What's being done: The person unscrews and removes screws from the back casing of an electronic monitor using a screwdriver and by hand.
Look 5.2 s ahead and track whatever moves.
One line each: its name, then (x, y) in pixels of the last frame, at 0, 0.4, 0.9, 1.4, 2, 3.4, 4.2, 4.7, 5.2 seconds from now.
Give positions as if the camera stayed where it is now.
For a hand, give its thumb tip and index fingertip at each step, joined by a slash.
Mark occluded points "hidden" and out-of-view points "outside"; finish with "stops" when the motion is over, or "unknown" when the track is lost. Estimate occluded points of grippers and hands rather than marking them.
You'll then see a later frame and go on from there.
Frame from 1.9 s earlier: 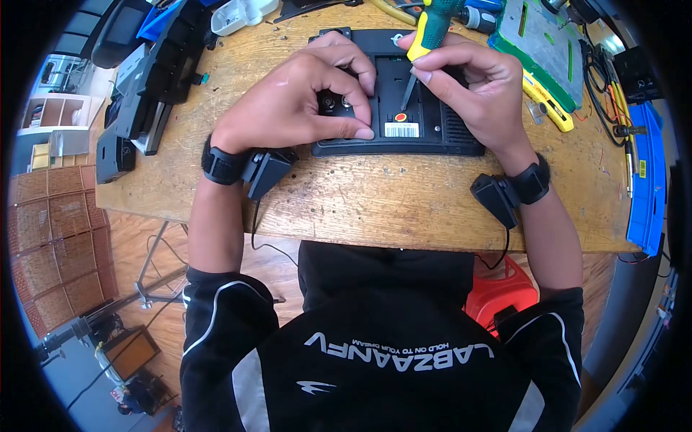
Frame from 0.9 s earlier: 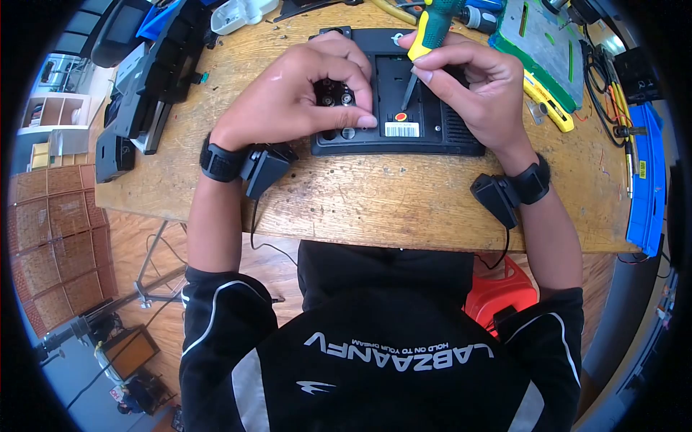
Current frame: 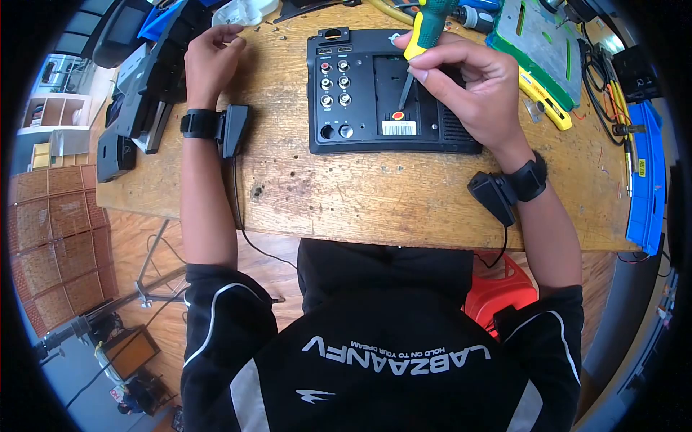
green and yellow screwdriver: (424, 33) (423, 34) (424, 33) (427, 33) (445, 56) (459, 60) (441, 68) (430, 70) (436, 69)
left hand: (239, 38)/(237, 30) (256, 40)/(257, 26) (266, 41)/(267, 20) (278, 43)/(278, 29) (271, 38)/(274, 19) (362, 151)/(395, 36) (432, 116)/(433, 102) (418, 114)/(415, 101) (430, 122)/(428, 101)
right hand: (420, 71)/(408, 59) (420, 70)/(408, 58) (421, 71)/(408, 59) (423, 68)/(412, 54) (444, 84)/(445, 82) (434, 85)/(464, 106) (448, 92)/(418, 44) (439, 87)/(419, 45) (426, 92)/(431, 28)

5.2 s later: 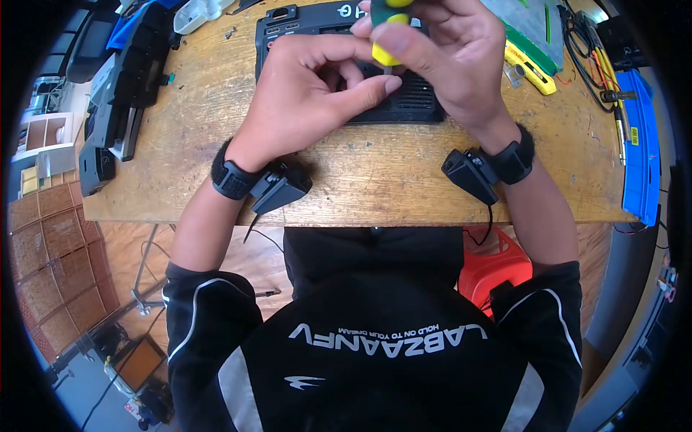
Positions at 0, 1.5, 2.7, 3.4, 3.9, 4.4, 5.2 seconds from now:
green and yellow screwdriver: (389, 32) (400, 26) (401, 41) (386, 28) (372, 30) (387, 27) (415, 21)
small silver screw: hidden (383, 95) hidden hidden hidden (385, 92) (357, 47)
left hand: (392, 91)/(388, 70) (393, 85)/(387, 68) (387, 85)/(382, 70) (389, 90)/(375, 74) (385, 88)/(374, 70) (384, 91)/(378, 70) (336, 51)/(331, 20)
right hand: (373, 55)/outside (373, 49)/outside (390, 26)/outside (375, 48)/(376, 6) (364, 57)/(366, 2) (371, 49)/(365, 5) outside

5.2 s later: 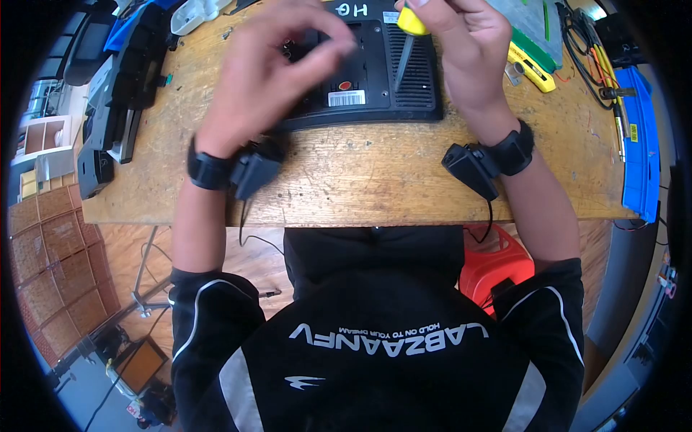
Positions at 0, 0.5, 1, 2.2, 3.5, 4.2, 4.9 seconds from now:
green and yellow screwdriver: (414, 18) outside outside hidden outside stops
small silver screw: (356, 45) (222, 23) hidden hidden hidden hidden hidden
left hand: (334, 50)/(329, 18) (219, 22)/(220, 24) (222, 28)/(220, 30) (289, 109)/(292, 93) (292, 105)/(300, 83) (228, 37)/(223, 33) (225, 29)/(220, 29)
right hand: outside (391, 1)/outside (391, 3)/outside unknown

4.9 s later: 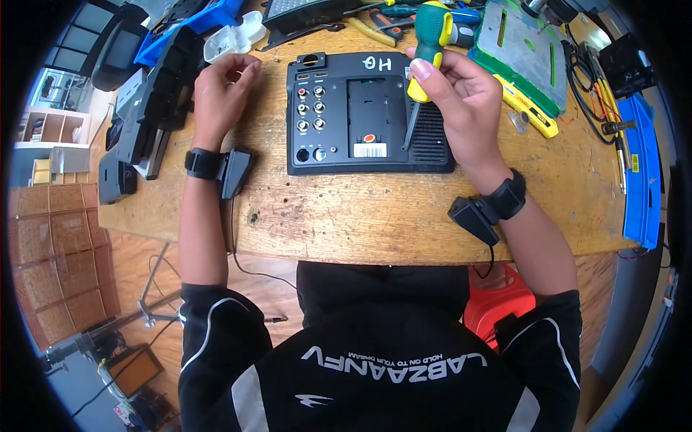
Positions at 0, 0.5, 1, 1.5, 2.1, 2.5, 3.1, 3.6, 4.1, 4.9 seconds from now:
green and yellow screwdriver: (426, 59) (437, 54) (449, 46) (449, 46) (445, 49) (444, 55) (444, 55) (442, 57) (445, 63) (426, 75)
small silver screw: hidden (294, 60) (415, 154) (411, 151) (412, 144) (410, 147) stops
left hand: (259, 67)/(253, 65) (283, 68)/(284, 57) (402, 156)/(404, 144) (398, 154)/(399, 141) (397, 147)/(398, 133) (397, 151)/(400, 138) (395, 153)/(400, 141) (397, 154)/(401, 140) (386, 140)/(396, 126) (393, 136)/(399, 125)
right hand: (414, 66)/(405, 54) (425, 59)/(415, 46) (439, 48)/(432, 39) (438, 47)/(430, 40) (439, 48)/(429, 39) (438, 47)/(430, 51) (437, 47)/(429, 49) (438, 47)/(428, 48) (440, 52)/(429, 52) (408, 91)/(413, 67)

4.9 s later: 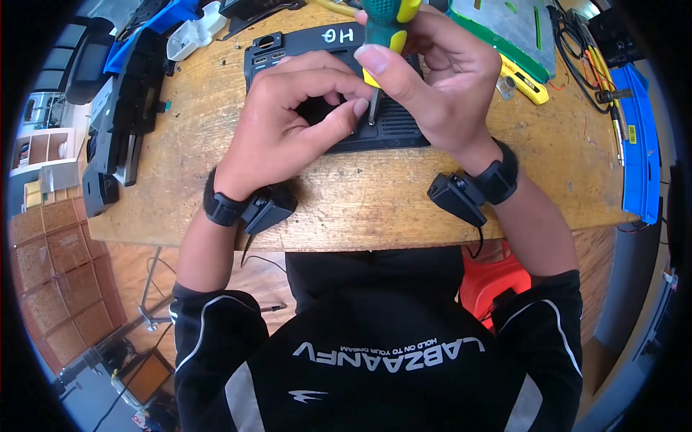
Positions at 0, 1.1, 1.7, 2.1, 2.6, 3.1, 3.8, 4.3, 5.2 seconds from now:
green and yellow screwdriver: (384, 38) (376, 63) (385, 63) (374, 60) (372, 61) (379, 59) (388, 61) (387, 58) (381, 52)
left hand: (354, 111)/(361, 97) (370, 121)/(371, 96) (373, 122)/(370, 96) (373, 122)/(366, 95) (373, 120)/(371, 93) (376, 120)/(371, 94) (375, 118)/(374, 94) (375, 118)/(372, 94) (369, 119)/(364, 97)
right hand: (359, 57)/(366, 31) (409, 73)/(350, 45) (418, 61)/(363, 59) (369, 76)/(355, 50) (390, 51)/(356, 47) (404, 42)/(361, 50) (430, 44)/(352, 36) (397, 65)/(354, 39) (361, 92)/(363, 56)

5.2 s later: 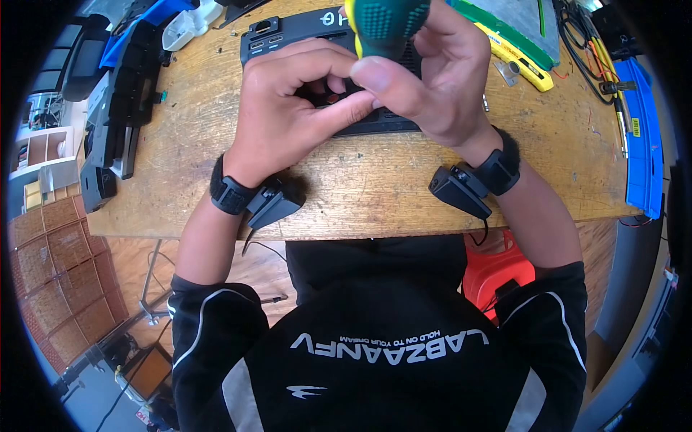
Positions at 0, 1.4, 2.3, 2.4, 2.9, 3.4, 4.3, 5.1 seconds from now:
green and yellow screwdriver: (382, 30) (368, 40) (314, 21) (306, 18) (300, 17) (290, 16) (279, 50) (284, 56)
left hand: (369, 100)/(364, 78) (376, 98)/(366, 80) (349, 59)/(335, 46) (340, 54)/(328, 42) (335, 50)/(326, 38) (323, 49)/(315, 33) (298, 104)/(294, 91) (302, 111)/(301, 92)
right hand: (361, 69)/(363, 34) (383, 47)/(367, 27) (347, 58)/(342, 14) (351, 60)/(344, 14) (371, 50)/(353, 16) (378, 43)/(364, 20) (370, 45)/(373, 24) (378, 43)/(379, 25)

